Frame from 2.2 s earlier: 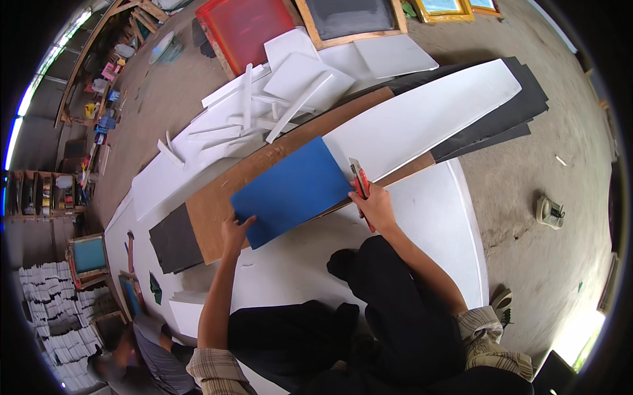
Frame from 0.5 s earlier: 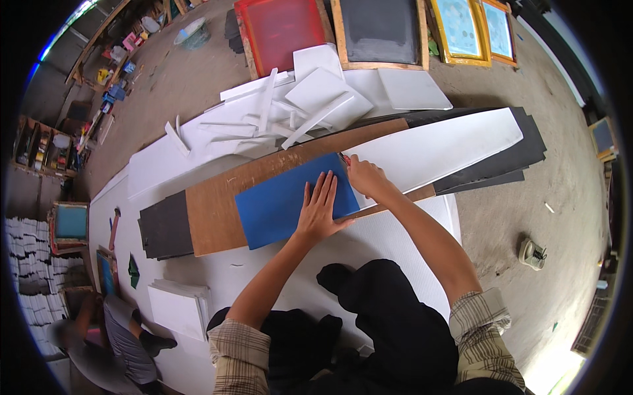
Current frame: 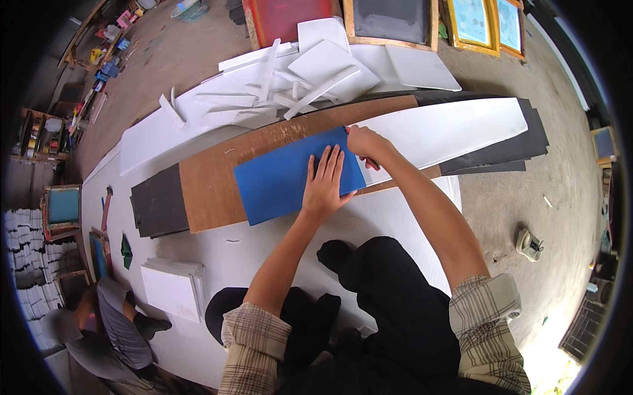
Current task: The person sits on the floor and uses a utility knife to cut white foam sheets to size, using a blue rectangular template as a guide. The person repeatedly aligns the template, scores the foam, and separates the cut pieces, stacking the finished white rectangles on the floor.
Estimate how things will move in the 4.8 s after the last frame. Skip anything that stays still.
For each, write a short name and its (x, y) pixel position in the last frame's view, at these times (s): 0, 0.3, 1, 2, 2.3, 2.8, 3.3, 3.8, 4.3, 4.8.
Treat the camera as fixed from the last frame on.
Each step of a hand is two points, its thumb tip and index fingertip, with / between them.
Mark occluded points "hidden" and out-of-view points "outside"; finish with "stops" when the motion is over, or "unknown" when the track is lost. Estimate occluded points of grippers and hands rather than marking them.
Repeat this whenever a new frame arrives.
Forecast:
red utility knife: (360, 148) (370, 187) (393, 170) (362, 135) (358, 143) (371, 179) (372, 194) (347, 131) (359, 162) (371, 193)
right hand: (358, 145)/(360, 150) (371, 189)/(375, 189) (390, 178)/(387, 157) (363, 142)/(368, 142) (350, 135)/(356, 137) (360, 172)/(363, 169) (372, 202)/(380, 202) (346, 135)/(352, 135) (354, 167)/(357, 164) (374, 201)/(377, 199)

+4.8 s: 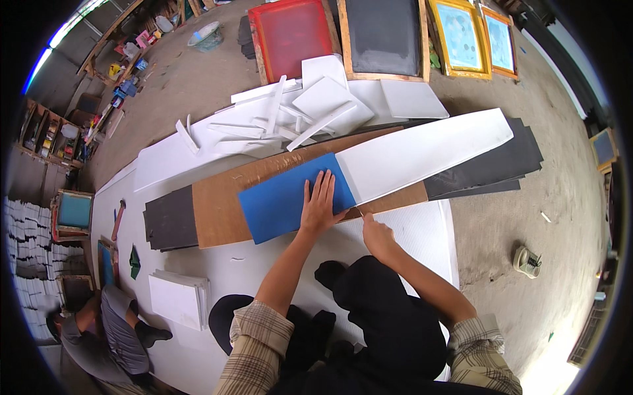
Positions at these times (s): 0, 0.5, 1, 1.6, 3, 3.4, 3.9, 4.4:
blue rectangular template: (296, 197) (250, 180) (232, 180) stops
red utility knife: (363, 216) (371, 188) (377, 175) (388, 178) (384, 196) (375, 198) (368, 202) (362, 198)
long white foam sheet: (420, 151) (420, 151) (373, 170) (379, 173) (390, 153) (387, 156) (387, 161) (390, 163)
left hand: (345, 210)/(332, 176) (275, 180)/(275, 164) (332, 172)/(318, 156) (343, 186)/(324, 168) (345, 181)/(340, 174) (345, 182)/(341, 176) (343, 182)/(341, 174) (345, 187)/(341, 179)
right hand: (366, 224)/(369, 222) (365, 186)/(368, 182) (377, 184)/(377, 165) (387, 194)/(390, 169) (390, 215)/(398, 214) (378, 219)/(388, 218) (372, 221)/(383, 222) (368, 217)/(371, 214)

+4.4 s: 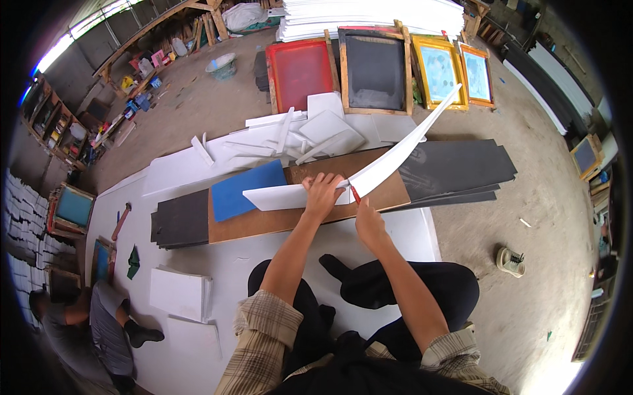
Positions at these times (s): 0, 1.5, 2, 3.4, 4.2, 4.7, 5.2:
red utility knife: (356, 196) (352, 206) (355, 211) (319, 180) (318, 187) stops
long white foam sheet: (378, 174) (379, 176) (383, 175) (380, 148) stops
white foam rectangle: hidden hidden hidden (258, 185) (212, 213) (132, 294) (182, 341)
left hand: (342, 189)/(340, 182) (350, 190)/(342, 186) (349, 193)/(343, 187) (217, 210)/(212, 206) (239, 249)/(222, 246) (181, 323)/(159, 317) (219, 353)/(210, 357)
right hand: (361, 210)/(364, 209) (355, 218)/(358, 215) (360, 225)/(359, 221) (325, 196)/(329, 187) (242, 233)/(243, 225) (178, 273)/(169, 258) (217, 314)/(204, 307)

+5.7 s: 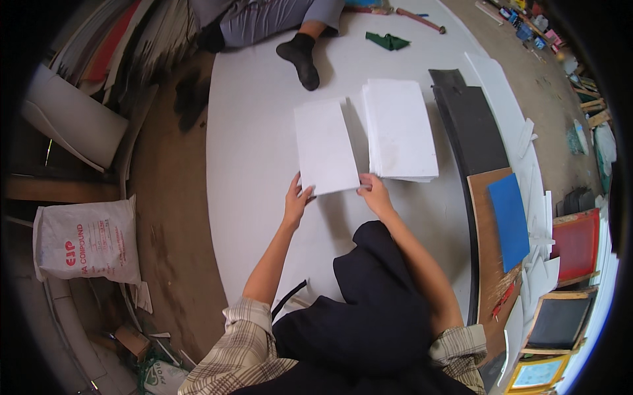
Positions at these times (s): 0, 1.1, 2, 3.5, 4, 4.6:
blue rectangular template: (508, 221) (508, 221) (508, 221) (503, 200) (498, 197) (522, 220)
red utility knife: (503, 298) (504, 296) (492, 331) (490, 298) (486, 302) (499, 338)
long white foam sheet: (512, 341) (512, 341) (512, 341) (484, 320) (483, 321) (477, 317)
left hand: (313, 187)/(300, 174) (475, 255)/(482, 245) (511, 268)/(511, 267) (493, 208)/(491, 182) (491, 176)/(492, 142) (506, 202)/(497, 170)
right hand: (360, 190)/(361, 176) (497, 320)/(500, 313) (485, 336)/(496, 338) (481, 311)/(495, 311) (479, 312)/(494, 310) (495, 335)/(502, 340)

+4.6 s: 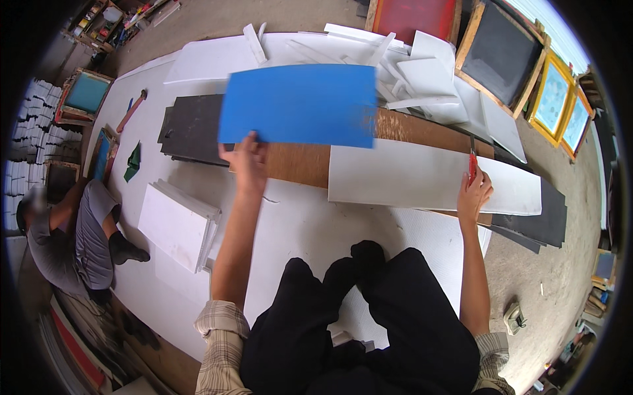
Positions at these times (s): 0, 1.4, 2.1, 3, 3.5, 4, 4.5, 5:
blue rectangular template: (299, 107) (390, 173) (392, 172) (358, 160) stops
red utility knife: (473, 164) (472, 164) (473, 164) (446, 149) (444, 149) (443, 153) (449, 154) (451, 175)
long white foam sheet: (433, 179) (493, 184) (495, 184) (477, 174) (481, 175) (487, 175) stops
left hand: (259, 134)/(227, 133) (334, 173)/(333, 154) (337, 174)/(331, 156) (294, 160)/(288, 141) (294, 159)/(287, 141) (381, 205)/(388, 157) (397, 197)/(402, 155) (398, 194)/(402, 153)
right hand: (463, 174)/(478, 163) (447, 184)/(455, 167) (447, 183)/(456, 166) (416, 172)/(421, 151) (416, 168)/(419, 153) (414, 169)/(418, 155) (442, 169)/(450, 155) (457, 165)/(442, 174)

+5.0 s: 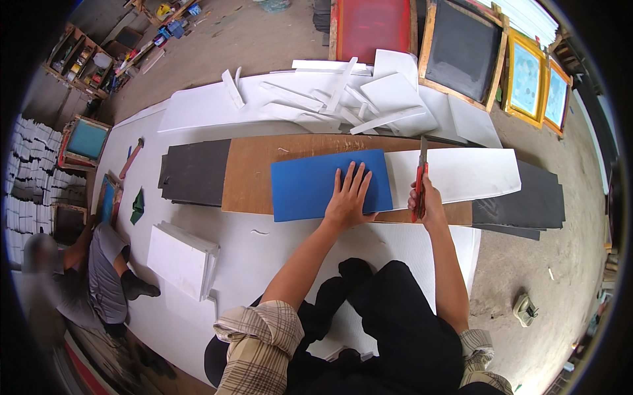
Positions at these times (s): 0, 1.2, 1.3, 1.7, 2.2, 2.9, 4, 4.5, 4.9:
red utility knife: (420, 184) (395, 183) (396, 183) (396, 187) (402, 227) (394, 222) (402, 224) (406, 244) (391, 175)
right hand: (424, 174)/(412, 185) (386, 169)/(391, 166) (386, 168)/(390, 165) (385, 166)/(390, 165) (391, 210)/(395, 208) (394, 227)/(399, 226) (392, 203)/(394, 202) (395, 217)/(399, 220) (385, 160)/(388, 164)

